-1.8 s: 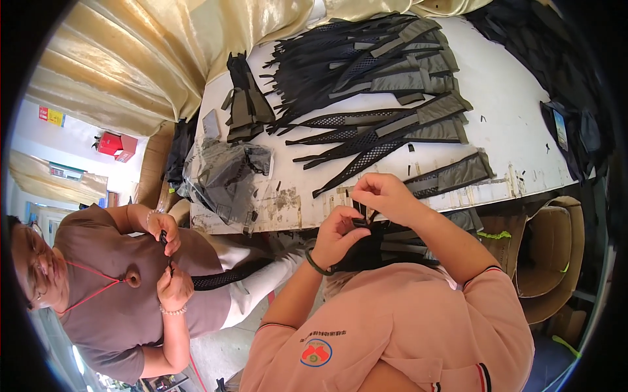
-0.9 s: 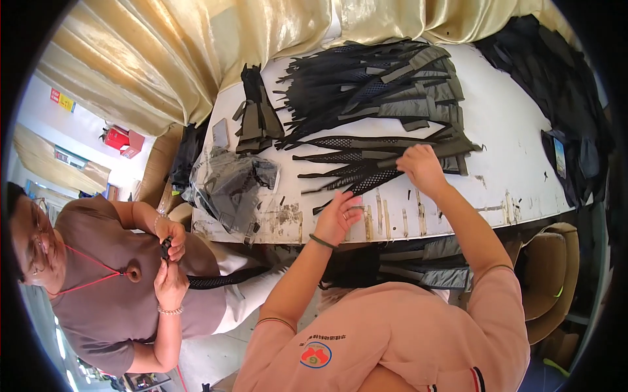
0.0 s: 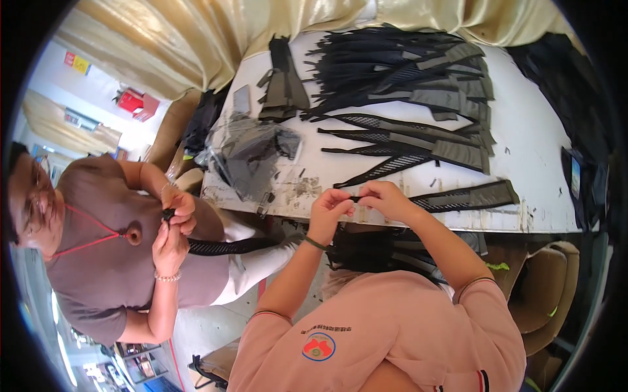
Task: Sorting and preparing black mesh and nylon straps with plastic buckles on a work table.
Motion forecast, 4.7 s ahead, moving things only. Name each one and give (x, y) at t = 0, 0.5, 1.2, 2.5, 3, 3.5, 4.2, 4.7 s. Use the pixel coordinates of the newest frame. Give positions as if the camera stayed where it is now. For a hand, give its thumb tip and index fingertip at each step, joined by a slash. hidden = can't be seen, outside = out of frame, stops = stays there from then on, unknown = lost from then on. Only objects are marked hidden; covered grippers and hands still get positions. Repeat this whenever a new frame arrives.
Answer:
black mesh and grey nylon strap: (440, 201) (442, 205) (438, 198) (464, 202) (460, 207) (459, 203) (463, 199) (465, 191)
clear plastic bag of buckles: (251, 155) (253, 155) (257, 159) (264, 154) stops
black plastic buckle: hidden hidden hidden (363, 187) (367, 198) (370, 203) (374, 197) (377, 188)
left hand: (351, 200)/(348, 196) (217, 177)/(211, 188) (212, 163)/(216, 162) (359, 191)/(363, 179) (364, 190)/(371, 181) (367, 195)/(372, 185) (370, 191)/(369, 176) (373, 188)/(373, 187)
right hand: (362, 203)/(363, 201) (367, 205)/(367, 204) (366, 205)/(366, 203) (380, 191)/(376, 193) (378, 201)/(374, 204) (382, 211)/(379, 210) (383, 205)/(383, 203) (388, 202)/(387, 198)

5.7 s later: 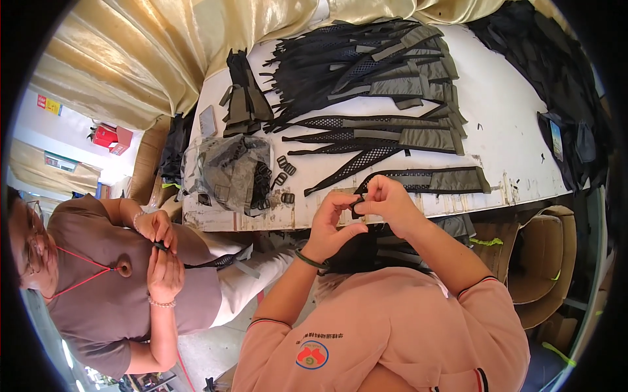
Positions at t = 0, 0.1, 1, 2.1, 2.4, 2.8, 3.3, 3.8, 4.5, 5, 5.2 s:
black mesh and grey nylon strap: (422, 180) (421, 181) (408, 235) (430, 217) stops
black mesh and grey nylon strap: (368, 146) (368, 146) (378, 142) (421, 189) (416, 188) (421, 192) (423, 189) (421, 193) (420, 193) (417, 186) (416, 184)
black plastic buckle: (356, 207) (356, 207) (318, 233) hidden hidden hidden hidden hidden hidden hidden hidden
black plastic buckle: (287, 198) (287, 198) (287, 198) (286, 196) (297, 197) (329, 204) (341, 208) (343, 207) (343, 206) (344, 197) (351, 200)
left hand: (364, 224)/(357, 201) (364, 222)/(357, 201) (328, 239)/(320, 232) (293, 200)/(282, 190) (302, 203)/(294, 197) (327, 198)/(335, 190) (338, 198)/(346, 188) (344, 199)/(348, 183) (343, 198)/(338, 177) (349, 193)/(347, 194) (350, 195)/(346, 196)
right hand: (356, 210)/(371, 199) (358, 206)/(372, 196) (410, 150)/(404, 140) (345, 199)/(341, 196) (341, 206)/(339, 202) (347, 201)/(344, 204) (356, 212)/(354, 210) (357, 212)/(356, 210) (360, 210)/(357, 206) (360, 206)/(361, 199) (360, 210)/(367, 197)

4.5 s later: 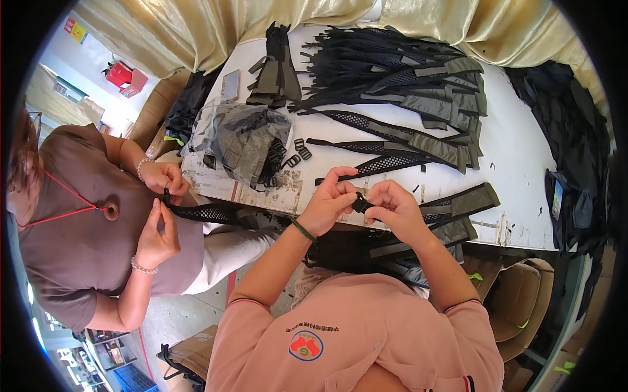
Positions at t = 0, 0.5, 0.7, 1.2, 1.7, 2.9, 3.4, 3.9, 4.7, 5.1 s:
black mesh and grey nylon strap: (432, 210) (430, 203) (429, 200) (428, 198) (427, 219) (412, 250) (412, 250) hidden hidden hidden
black mesh and grey nylon strap: (391, 130) (391, 130) (391, 130) (391, 130) (391, 130) (406, 190) (436, 207) (429, 210) (440, 215) (441, 215)
black plastic buckle: (359, 203) (364, 195) (369, 199) (374, 204) (366, 222) hidden hidden hidden hidden hidden
black plastic buckle: (293, 161) (293, 161) (293, 161) (293, 161) (293, 161) (293, 161) (293, 161) (294, 162) (353, 196) (356, 200)
left hand: (356, 195)/(356, 174) (363, 192)/(361, 193) (364, 194)/(359, 194) (375, 215)/(371, 203) (364, 230)/(359, 224) (341, 150)/(351, 151) (353, 190)/(349, 189) (296, 168)/(289, 160) (340, 189)/(350, 194) (343, 193)/(354, 198)
right hand: (371, 211)/(369, 207) (373, 207)/(376, 201) (371, 211)/(380, 200) (380, 204)/(389, 197) (398, 197)/(402, 200) (450, 215)/(446, 207) (380, 200)/(379, 179) (355, 203)/(353, 199) (362, 208)/(357, 205) (363, 212)/(359, 204)

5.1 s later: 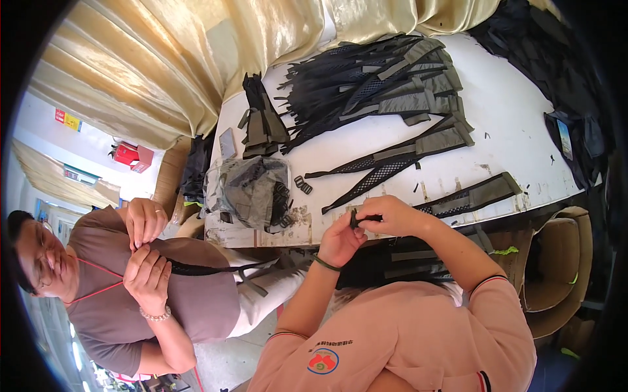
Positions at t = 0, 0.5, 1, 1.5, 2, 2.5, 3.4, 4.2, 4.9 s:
black mesh and grey nylon strap: (446, 205) (446, 203) (447, 202) (442, 202) (439, 201) (440, 202) (453, 226) stops
black mesh and grey nylon strap: (385, 155) (385, 155) (385, 155) (385, 155) (385, 155) (385, 155) (390, 160) (442, 201) (447, 205)
black plastic buckle: (353, 219) (355, 215) (358, 210) (365, 213) (371, 217) (375, 229) hidden hidden hidden
black plastic buckle: hidden hidden hidden hidden hidden hidden hidden (304, 203) (345, 214)
left hand: (346, 215)/(356, 216) (349, 215)/(356, 215) (352, 209)/(355, 215) (356, 210)/(353, 212) (373, 229)/(365, 217) (372, 235)/(372, 228) (356, 210)/(367, 210) (349, 212)/(345, 211) (343, 214)/(341, 209)
right hand: (366, 227)/(361, 221) (366, 222)/(364, 216) (367, 219)/(366, 216) (367, 227)/(374, 213) (371, 218)/(377, 210) (375, 220)/(375, 216) (411, 165)/(404, 157) (362, 220)/(356, 208) (359, 222)/(357, 225)

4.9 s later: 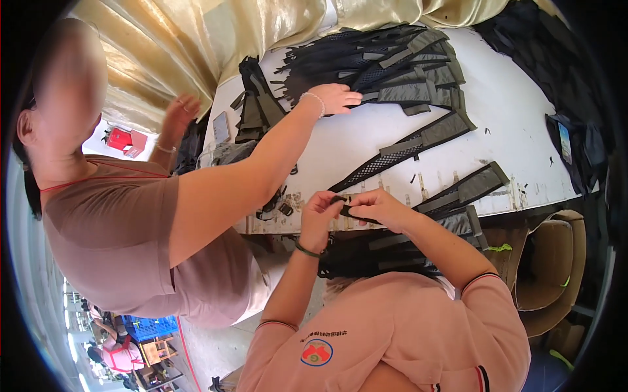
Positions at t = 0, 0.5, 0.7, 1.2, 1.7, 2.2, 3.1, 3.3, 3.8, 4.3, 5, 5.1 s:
black mesh and grey nylon strap: (444, 199) (449, 199) (450, 197) (448, 197) (446, 198) (434, 190) (426, 184) (431, 185) (449, 218) stops
black mesh and grey nylon strap: (398, 152) (398, 152) (398, 152) (398, 152) (398, 152) (398, 152) (398, 152) (398, 152) (400, 175) (425, 187) (422, 197) (422, 198)
black plastic buckle: (339, 203) (356, 204) (360, 205) (358, 202) (355, 201) (360, 200) (368, 207) (375, 224) hidden hidden hidden hidden
left hand: (338, 203)/(336, 197) (355, 212)/(352, 202) (356, 214)/(355, 204) (355, 213)/(353, 204) (350, 212)/(348, 205) (356, 197)/(357, 200) (370, 222)/(366, 210) (371, 235)/(370, 225) (326, 211)/(318, 197) (343, 211)/(337, 206) (334, 207)/(328, 207) (321, 205)/(316, 205)
right hand: (353, 211)/(352, 215) (365, 207)/(361, 209) (365, 208)/(362, 210) (364, 208)/(362, 208) (364, 206)/(361, 205) (371, 211)/(369, 208) (375, 204)/(375, 203) (376, 209)/(376, 211) (411, 197)/(417, 167) (377, 206)/(372, 184) (343, 213)/(342, 211) (346, 211)/(345, 210)

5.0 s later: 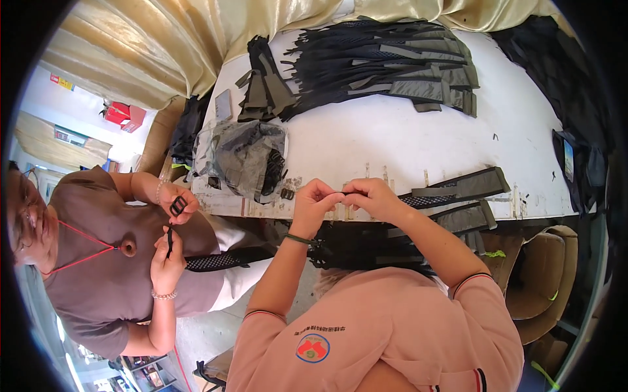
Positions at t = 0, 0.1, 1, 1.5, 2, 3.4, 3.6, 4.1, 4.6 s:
black mesh and grey nylon strap: (434, 195) (434, 196) (438, 197) (440, 198) (443, 192) (437, 186) (439, 185) (421, 200) (428, 193)
black plastic buckle: (287, 194) (292, 195) (344, 202) (349, 200) (354, 201) (372, 196) (374, 202) (339, 226) hidden
left hand: (338, 197)/(332, 196) (324, 193)/(319, 192) (334, 196)/(340, 196) (340, 192)/(349, 194) (349, 193)/(353, 196) (377, 207)/(370, 195) (376, 213)/(374, 199) (333, 229)/(336, 223) (363, 151)/(358, 121)
right hand: (348, 203)/(346, 200) (351, 201)/(348, 200) (358, 201)/(351, 202) (361, 203)/(356, 206) (367, 205)/(363, 199) (378, 190)/(384, 183) (378, 186)/(374, 185) (376, 183)/(379, 176) (400, 48)/(408, 29)

